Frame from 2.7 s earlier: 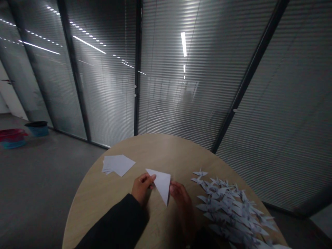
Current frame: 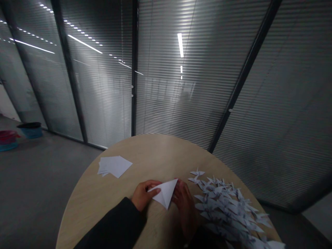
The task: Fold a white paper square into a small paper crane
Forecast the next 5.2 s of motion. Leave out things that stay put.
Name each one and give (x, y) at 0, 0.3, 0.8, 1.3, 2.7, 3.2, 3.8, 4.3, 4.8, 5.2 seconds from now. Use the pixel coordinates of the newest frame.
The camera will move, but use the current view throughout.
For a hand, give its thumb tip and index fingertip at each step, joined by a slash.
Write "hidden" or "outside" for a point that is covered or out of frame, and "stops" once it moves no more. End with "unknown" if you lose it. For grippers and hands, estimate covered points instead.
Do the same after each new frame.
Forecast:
white origami paper square: (166, 192) (166, 197) (165, 201) (170, 195) (165, 190) (164, 190) (159, 186) (161, 183) (163, 187) (166, 188)
left hand: (163, 190)/(162, 185) (164, 192)/(163, 191) (164, 191)/(162, 194) (162, 189)/(160, 191) (151, 173)/(149, 180) (151, 173)/(152, 177) (149, 171)/(146, 179) (150, 173)/(147, 180) (152, 175)/(151, 178) (156, 178)/(158, 178)
right hand: (179, 183)/(174, 181) (166, 191)/(170, 184) (169, 188)/(169, 193) (182, 183)/(180, 185) unknown

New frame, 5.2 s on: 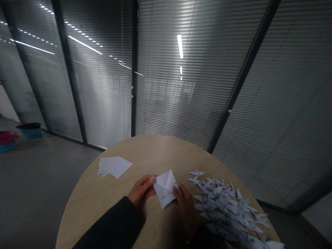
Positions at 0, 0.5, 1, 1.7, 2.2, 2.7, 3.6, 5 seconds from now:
white origami paper square: (165, 188) (155, 188) (155, 191) (163, 194) (164, 193) (163, 192) (163, 192) (164, 196)
left hand: (156, 178)/(157, 178) (154, 181)/(153, 182) (156, 186)/(157, 186) (159, 184)/(164, 190) (165, 195)/(160, 180) (163, 190)/(160, 182) (161, 188)/(160, 184) (160, 188)/(160, 188)
right hand: (173, 186)/(172, 188) (163, 197)/(164, 180) (160, 202)/(155, 200) (167, 190)/(170, 181) (167, 192)/(169, 188) (168, 189)/(170, 186) (170, 187)/(171, 188) (168, 190)/(167, 191)

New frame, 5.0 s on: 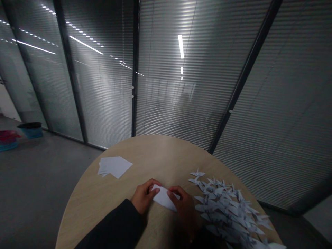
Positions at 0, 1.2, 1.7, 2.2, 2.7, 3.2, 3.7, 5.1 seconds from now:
white origami paper square: (164, 197) (166, 194) (166, 194) (165, 194) (165, 194) (164, 193) (164, 193) (167, 189)
left hand: (160, 189)/(161, 188) (164, 195)/(158, 177) (161, 188)/(159, 190) (160, 184)/(157, 188) (157, 182)/(157, 189) (161, 184)/(160, 190) (165, 189)/(162, 199) (168, 199)/(166, 210)

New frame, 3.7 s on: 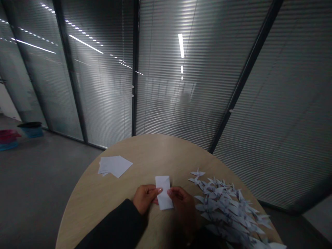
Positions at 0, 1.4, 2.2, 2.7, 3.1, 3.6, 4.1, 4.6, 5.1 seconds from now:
white origami paper square: (164, 192) (167, 188) (165, 186) (164, 197) (164, 196) (157, 181) (164, 197) (170, 189) (166, 193)
left hand: (165, 188)/(162, 198) (168, 199)/(166, 209) (162, 185)/(160, 188) (161, 193)/(163, 195) (161, 191)/(162, 193) (151, 178)/(153, 181) (161, 192)/(163, 194) (156, 181)/(157, 180) (163, 192)/(162, 187)
right hand: (169, 190)/(168, 192) (172, 187)/(171, 189) (167, 190)/(167, 194) (169, 193)/(165, 190) (171, 192)/(168, 193) (185, 185)/(183, 185) (170, 192)/(165, 195) (177, 185)/(175, 187) (171, 188)/(173, 188)

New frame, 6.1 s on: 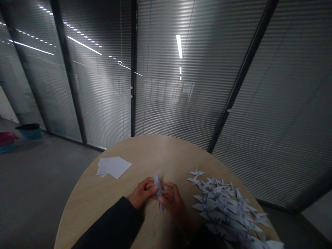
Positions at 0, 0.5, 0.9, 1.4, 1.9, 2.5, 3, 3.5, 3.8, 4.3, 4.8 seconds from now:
white origami paper square: (159, 191) (158, 189) (155, 189) (156, 189) (163, 192) (163, 194) (163, 194) (163, 196) (163, 195) (163, 197) (162, 193)
left hand: (158, 188)/(159, 183) (152, 178)/(158, 178) (151, 179)/(158, 178) (152, 183)/(158, 183) (156, 183)/(164, 188) (163, 194)/(161, 192) (162, 194)/(160, 192) (163, 194)/(160, 191) (164, 194)/(161, 191) (165, 201)/(161, 191) (161, 191)/(157, 183)

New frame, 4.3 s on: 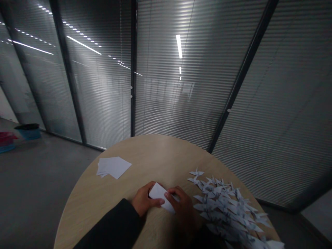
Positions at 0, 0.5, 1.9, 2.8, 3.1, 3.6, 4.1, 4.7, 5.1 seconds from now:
white origami paper square: (163, 197) (162, 194) (163, 194) (164, 192) (164, 191) (166, 188) (165, 187) (165, 198) (163, 195)
left hand: (165, 202)/(161, 191) (161, 191)/(157, 183) (160, 186)/(159, 196) (164, 192)/(161, 204) (164, 193)/(162, 206) (165, 194)/(165, 209) (162, 188)/(161, 194) (161, 195)/(164, 198) (158, 191)/(161, 193)

